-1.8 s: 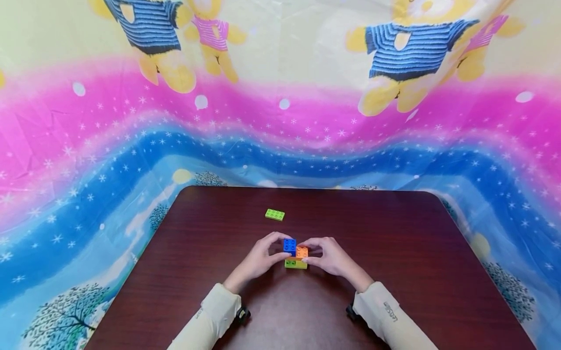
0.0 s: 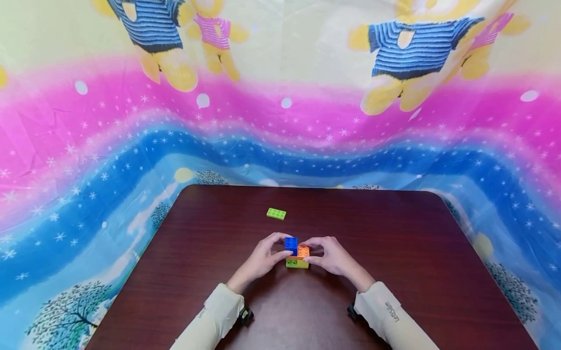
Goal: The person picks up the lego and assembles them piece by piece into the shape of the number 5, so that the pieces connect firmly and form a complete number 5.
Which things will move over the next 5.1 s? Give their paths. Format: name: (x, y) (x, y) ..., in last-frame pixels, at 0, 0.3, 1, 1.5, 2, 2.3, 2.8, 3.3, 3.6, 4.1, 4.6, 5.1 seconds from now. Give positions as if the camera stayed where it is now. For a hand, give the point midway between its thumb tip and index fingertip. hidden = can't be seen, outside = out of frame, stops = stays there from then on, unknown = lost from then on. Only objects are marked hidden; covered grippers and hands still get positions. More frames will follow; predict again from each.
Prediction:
left hand: (295, 248) (295, 248) (296, 248) (295, 248) (295, 248) (296, 248) (296, 248) (296, 248) (296, 248) (296, 248) (296, 248) (283, 239)

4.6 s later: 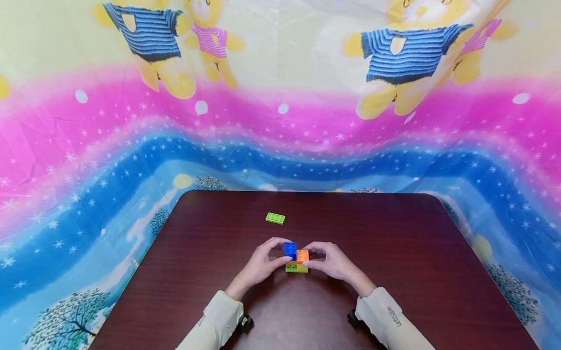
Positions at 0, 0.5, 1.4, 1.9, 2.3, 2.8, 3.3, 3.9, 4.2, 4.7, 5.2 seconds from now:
flat lime green lego plate: (275, 218) (275, 218) (275, 218) (279, 219) (280, 220) (279, 218) (279, 215) (284, 213) (288, 215) (294, 221) (295, 231)
left hand: (295, 252) (282, 243) (268, 216) (274, 219) (277, 219) (276, 221) (276, 218) (281, 216) (285, 217) (290, 223) (291, 233)

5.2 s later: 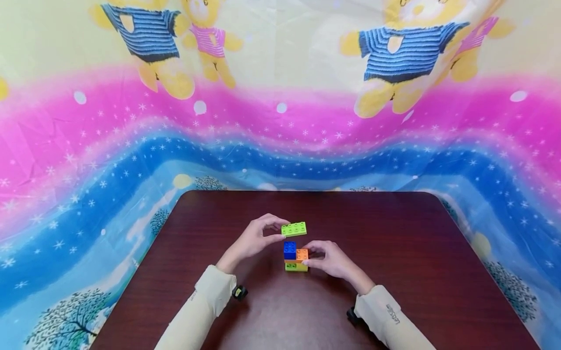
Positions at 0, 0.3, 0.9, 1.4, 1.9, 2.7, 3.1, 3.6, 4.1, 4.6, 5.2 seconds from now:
flat lime green lego plate: (294, 229) (296, 234) (296, 241) stops
left hand: (291, 232) (292, 237) (292, 243) stops

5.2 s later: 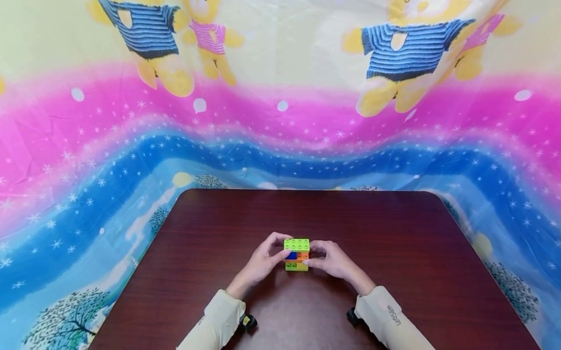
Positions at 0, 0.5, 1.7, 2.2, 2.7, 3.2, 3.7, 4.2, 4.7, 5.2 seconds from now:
flat lime green lego plate: (296, 245) (297, 245) (297, 245) (297, 245) (296, 245) (296, 245) (296, 240) (296, 233) (296, 229) (297, 225)
multicolored lego brick stack: (296, 261) (297, 260) (297, 261) (297, 261) (296, 261) (296, 260) (296, 258) (296, 255) (296, 252) (297, 248)
left hand: (294, 245) (294, 246) (294, 246) (294, 246) (294, 246) (294, 246) (292, 241) (294, 233) (294, 229) (293, 226)
right hand: (305, 258) (305, 257) (305, 258) (305, 258) (305, 257) (304, 257) (304, 256) (305, 252) (305, 247) (305, 246)

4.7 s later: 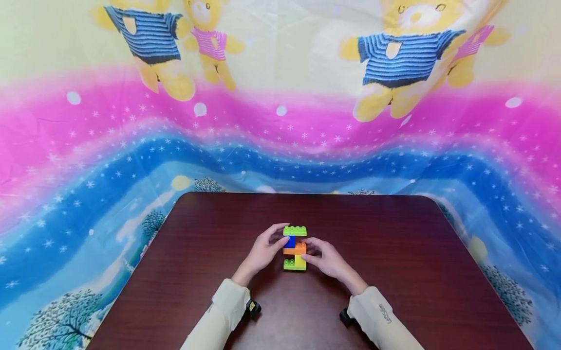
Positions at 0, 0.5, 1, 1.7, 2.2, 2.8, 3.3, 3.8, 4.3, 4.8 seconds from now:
left hand: (292, 231) (292, 229) (293, 229) (292, 230) (292, 231) (292, 233) (292, 236) (291, 237) (289, 236) (271, 223)
right hand: (303, 250) (303, 249) (304, 247) (305, 246) (306, 245) (305, 247) (305, 250) (305, 249) (307, 246) (333, 235)

